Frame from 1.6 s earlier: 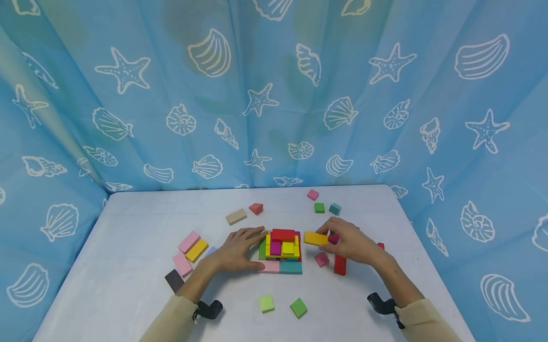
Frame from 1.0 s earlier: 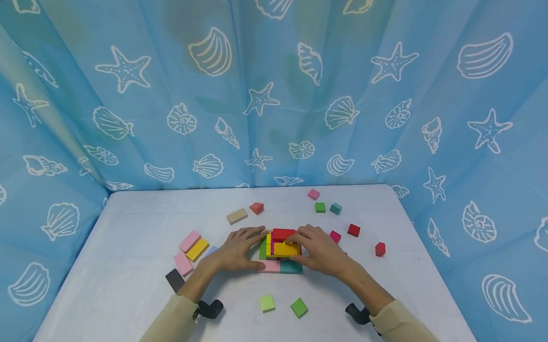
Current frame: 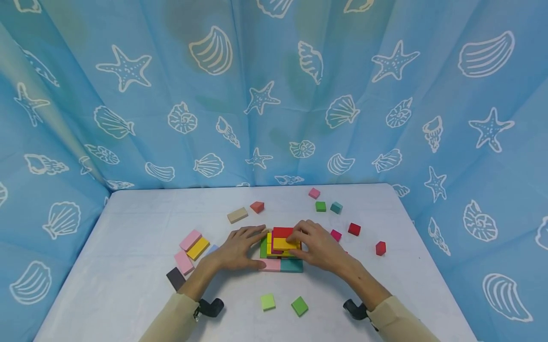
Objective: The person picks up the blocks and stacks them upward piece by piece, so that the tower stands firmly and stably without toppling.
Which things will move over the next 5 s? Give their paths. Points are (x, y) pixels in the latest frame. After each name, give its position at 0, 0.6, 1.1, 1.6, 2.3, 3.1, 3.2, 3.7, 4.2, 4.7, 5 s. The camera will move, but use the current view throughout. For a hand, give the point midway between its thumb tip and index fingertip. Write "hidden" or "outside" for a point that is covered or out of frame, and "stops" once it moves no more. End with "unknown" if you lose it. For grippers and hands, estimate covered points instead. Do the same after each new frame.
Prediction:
red rectangular block: (341, 262) (341, 262) (341, 262) (329, 258) (285, 232) stops
right hand: (292, 245) (322, 240) (342, 255) (331, 257) (289, 232) (288, 231) (288, 230) (302, 219) (305, 246) stops

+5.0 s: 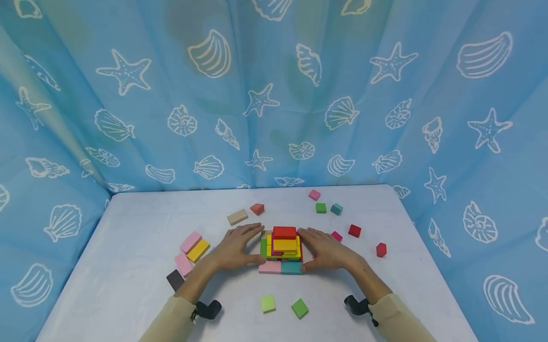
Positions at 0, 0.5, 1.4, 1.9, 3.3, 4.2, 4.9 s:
tan wooden rectangular block: (237, 217) (239, 216) (277, 244) (280, 246) (283, 242) stops
lime green rectangular block: hidden (231, 257) (231, 257) (231, 257) (231, 257) (231, 257) (281, 230)
left hand: (269, 240) (243, 214) (280, 243) (283, 245) (297, 273) (243, 257) (289, 229)

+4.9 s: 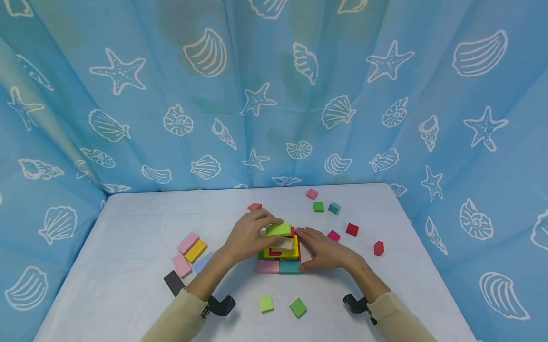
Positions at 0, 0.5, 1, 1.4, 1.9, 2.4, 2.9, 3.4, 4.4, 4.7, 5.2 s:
pink rectangular block: (188, 242) (188, 242) (188, 242) (188, 242) (188, 242) (188, 242) (188, 242) (188, 242) (183, 241) (203, 228) (275, 239)
left hand: (287, 229) (291, 230) (290, 232) (290, 232) (290, 234) (287, 235) (289, 229) (275, 220) (196, 237) (215, 226) (282, 239)

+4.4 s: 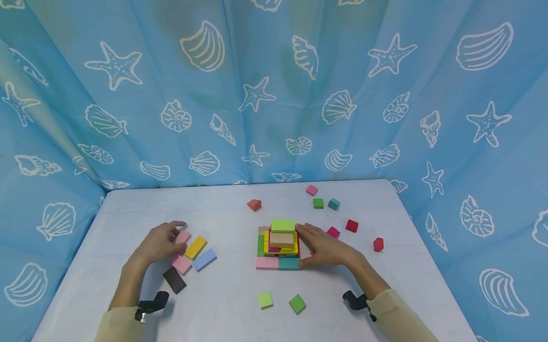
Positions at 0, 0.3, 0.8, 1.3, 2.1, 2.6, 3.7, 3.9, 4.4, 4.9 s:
pink rectangular block: (182, 237) (202, 225) (274, 236) (282, 239) stops
yellow rectangular block: (195, 247) (195, 247) (195, 247) (195, 247) (195, 246) (195, 246) (282, 224) stops
left hand: (196, 234) (214, 223) (281, 236) (290, 240) (248, 223) (207, 241) (291, 223) (292, 224) (292, 223) (282, 218)

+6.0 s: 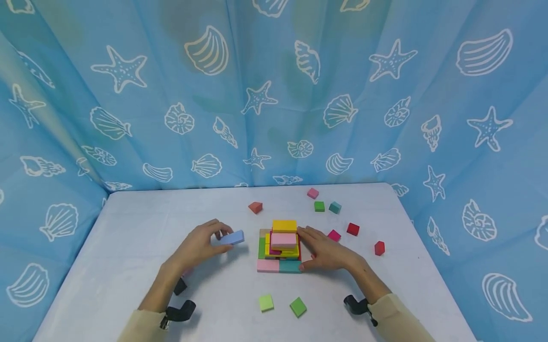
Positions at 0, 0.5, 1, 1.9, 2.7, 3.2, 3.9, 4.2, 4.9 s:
light blue rectangular block: (232, 238) (281, 238) (286, 240) stops
lime green square block: (266, 303) (266, 303) (266, 303) (266, 303) (266, 303) (266, 303) (266, 303) (266, 305) (288, 222)
left hand: (240, 238) (283, 238) (290, 241) (288, 242) (286, 239) (286, 238) (271, 293) (271, 297) (289, 223)

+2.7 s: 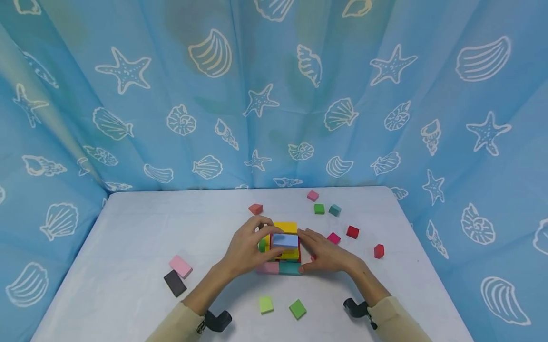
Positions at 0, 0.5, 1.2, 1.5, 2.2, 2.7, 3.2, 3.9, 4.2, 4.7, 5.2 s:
lime green square block: (266, 305) (266, 305) (266, 305) (266, 307) (288, 224) stops
green square block: (297, 309) (297, 309) (297, 309) (297, 309) (297, 309) (297, 309) (297, 309) (297, 309) (296, 309) (285, 242) (280, 220)
left hand: (287, 240) (286, 240) (271, 294) (271, 299) (289, 225) (292, 224) (292, 223) (303, 307) (302, 306) (293, 242) (285, 219)

